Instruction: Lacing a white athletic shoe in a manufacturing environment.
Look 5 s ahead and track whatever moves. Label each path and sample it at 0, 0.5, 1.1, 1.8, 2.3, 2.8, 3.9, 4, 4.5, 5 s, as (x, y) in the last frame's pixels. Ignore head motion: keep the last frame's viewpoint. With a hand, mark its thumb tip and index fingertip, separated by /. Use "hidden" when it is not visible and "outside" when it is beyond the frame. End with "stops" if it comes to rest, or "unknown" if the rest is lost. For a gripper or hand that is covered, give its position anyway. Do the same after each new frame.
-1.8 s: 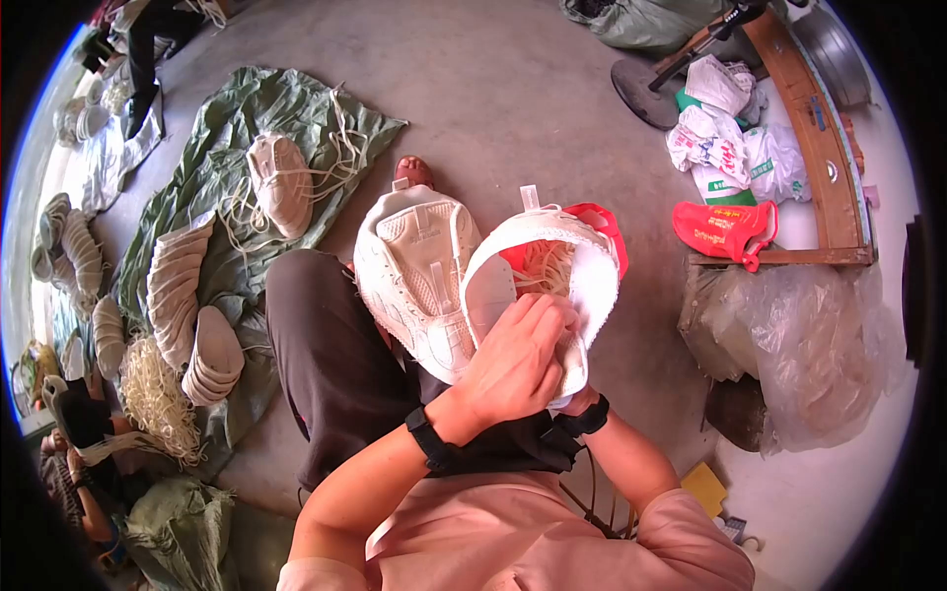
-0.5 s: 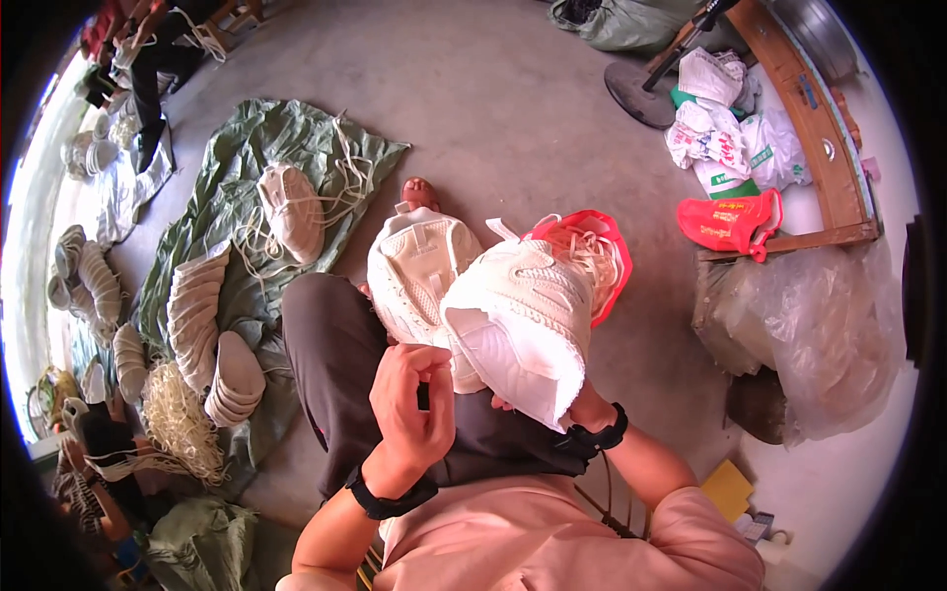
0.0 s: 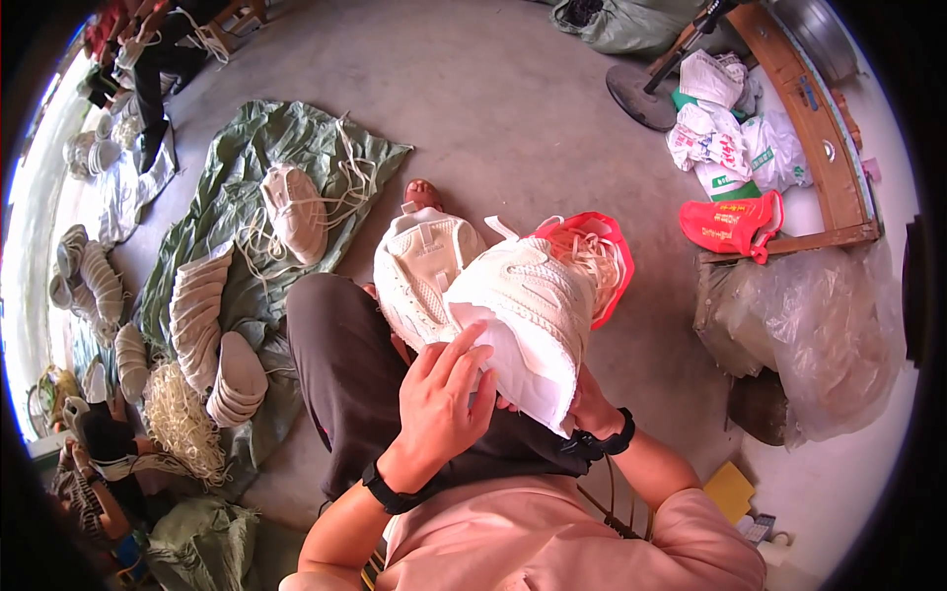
left hand: (488, 373)/(493, 350) (485, 370)/(489, 345) (473, 374)/(480, 353) (473, 365)/(479, 343) stops
right hand: (584, 395)/(520, 346) (587, 388)/(520, 341) (582, 389)/(514, 346) (575, 384)/(512, 343) (572, 380)/(510, 338) stops

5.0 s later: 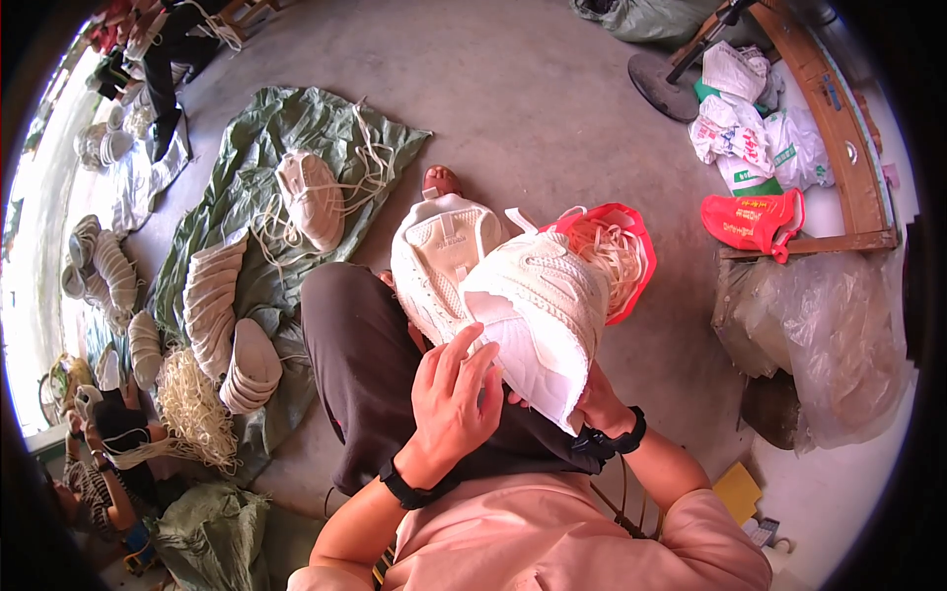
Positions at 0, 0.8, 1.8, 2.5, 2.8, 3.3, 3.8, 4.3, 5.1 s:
left hand: (492, 369)/(496, 343) (490, 368)/(497, 339) (489, 365)/(496, 340) (487, 361)/(496, 335) (489, 364)/(497, 341) (485, 356)/(494, 336) (482, 353)/(487, 339) (466, 349)/(447, 316) (463, 349)/(451, 313)

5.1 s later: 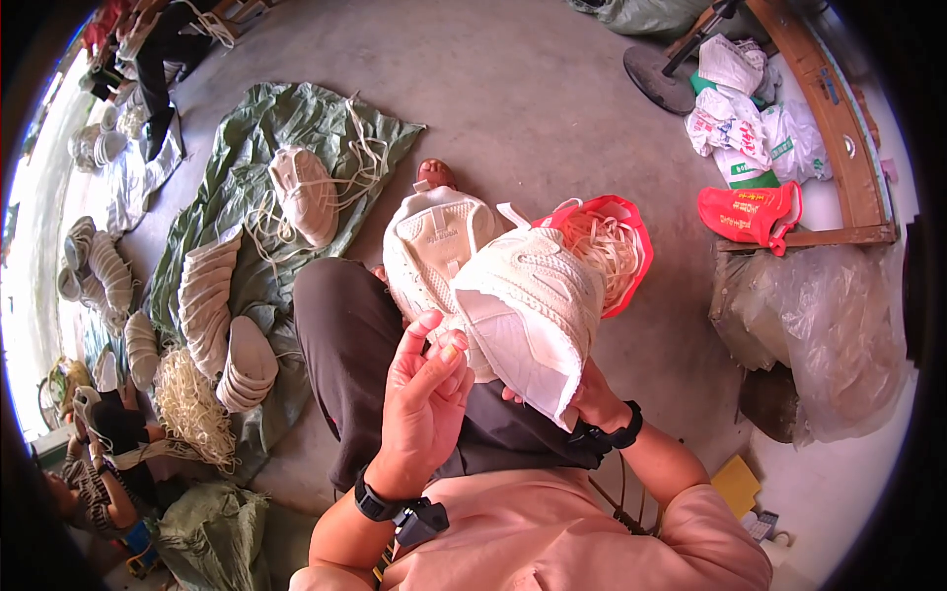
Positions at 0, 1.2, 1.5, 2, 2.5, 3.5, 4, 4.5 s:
white knit shoe upper: (530, 316) (532, 314) (532, 315) (532, 315) (533, 315) (526, 325) (538, 356) (544, 354)
left hand: (453, 348)/(441, 310) (449, 341)/(438, 325) (448, 339)/(438, 327) (447, 337)/(438, 327) (448, 343)/(439, 327) (216, 336)/(217, 338) (468, 348)/(428, 305) (485, 335)/(450, 296)

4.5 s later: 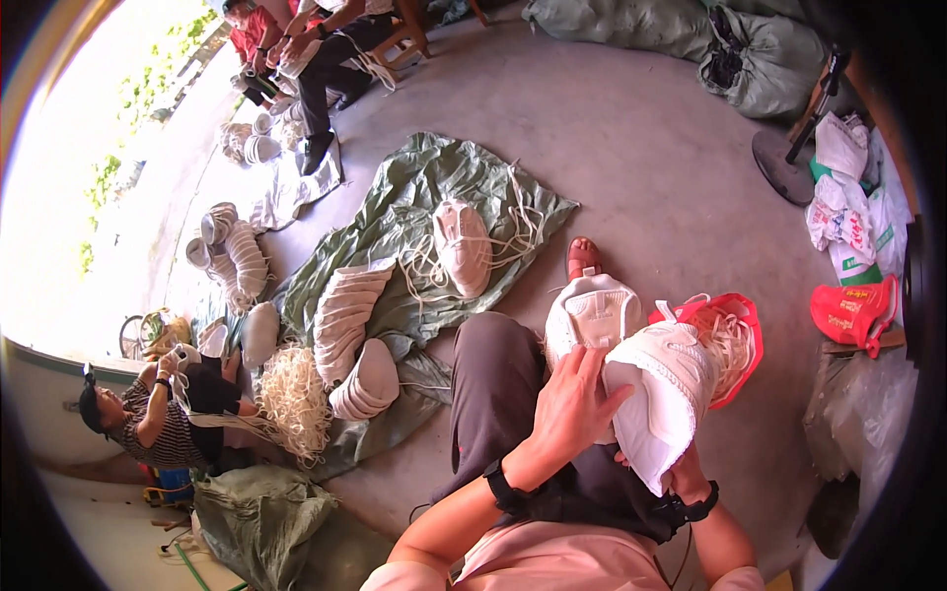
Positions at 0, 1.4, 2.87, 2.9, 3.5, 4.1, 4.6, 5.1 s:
white knit shoe upper: (658, 397) (665, 380) stops
left hand: (627, 377)/(611, 348) (637, 377)/(619, 353) (622, 380)/(620, 357) (620, 378)/(618, 357) (627, 397)/(638, 383) (632, 403)/(641, 386) (639, 402)/(646, 386) (642, 401)/(649, 385)
right hand: (679, 458)/(653, 398) (689, 435)/(654, 395) (695, 426)/(655, 392) stops

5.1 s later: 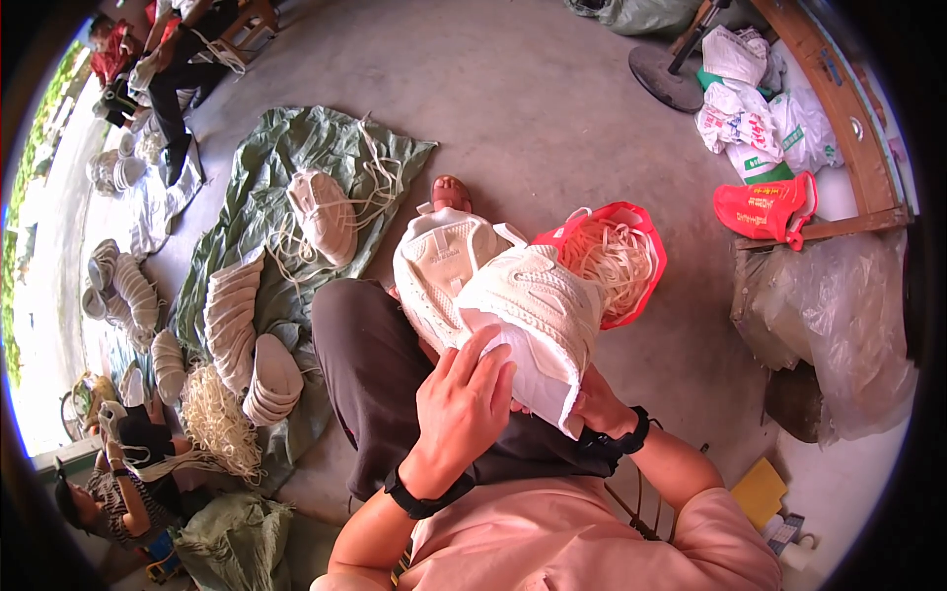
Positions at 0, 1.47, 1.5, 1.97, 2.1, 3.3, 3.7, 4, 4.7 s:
white knit shoe upper: (533, 331) (529, 332) (530, 332) (529, 334) (530, 337) (408, 377) (276, 368) (294, 358) (333, 334)
white knit shoe upper: (445, 278) (445, 278) (445, 278) (445, 278) (445, 278) (445, 278) (445, 278) (445, 278) (452, 296)
left hand: (507, 369)/(509, 348) (513, 383)/(513, 370) (514, 384)/(515, 372) (508, 413)/(514, 403) (487, 416)/(492, 403) (409, 484)/(410, 452) (236, 432)/(244, 386) (252, 407)/(265, 363) (297, 369)/(271, 342)
right hand: (584, 397)/(532, 346) (585, 401)/(532, 353) (586, 401)/(532, 354) (588, 408)/(533, 359) (589, 410)/(534, 362) (591, 441)/(571, 356) (549, 413)/(572, 327) (510, 418)/(537, 325) (492, 410)/(518, 306)

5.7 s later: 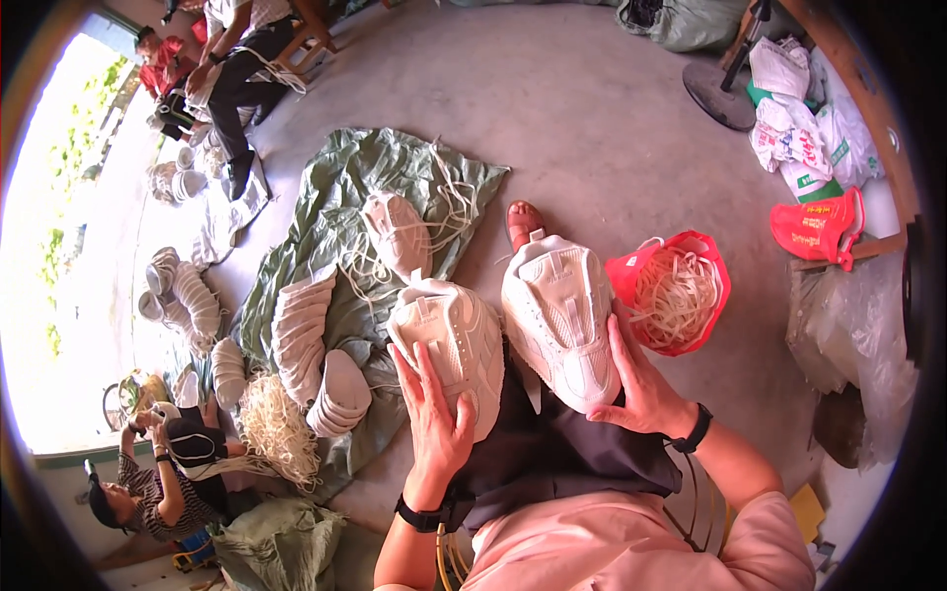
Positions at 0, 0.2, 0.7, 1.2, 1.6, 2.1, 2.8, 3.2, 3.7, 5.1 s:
white knit shoe upper: (448, 359) (446, 363) (452, 361) (455, 359) (456, 357) (458, 343) stops
white knit shoe upper: (561, 321) (560, 324) (563, 323) (570, 320) (581, 321) (593, 323) (608, 330) (628, 321) (614, 315) (614, 315)
left hand: (465, 398)/(420, 341) (459, 389)/(402, 337) (408, 323)/(406, 298) (411, 334)/(418, 306) (449, 323)/(431, 284) (575, 305)/(582, 260) (588, 314)/(592, 263) (702, 441)/(699, 408) outside outside/(774, 573)

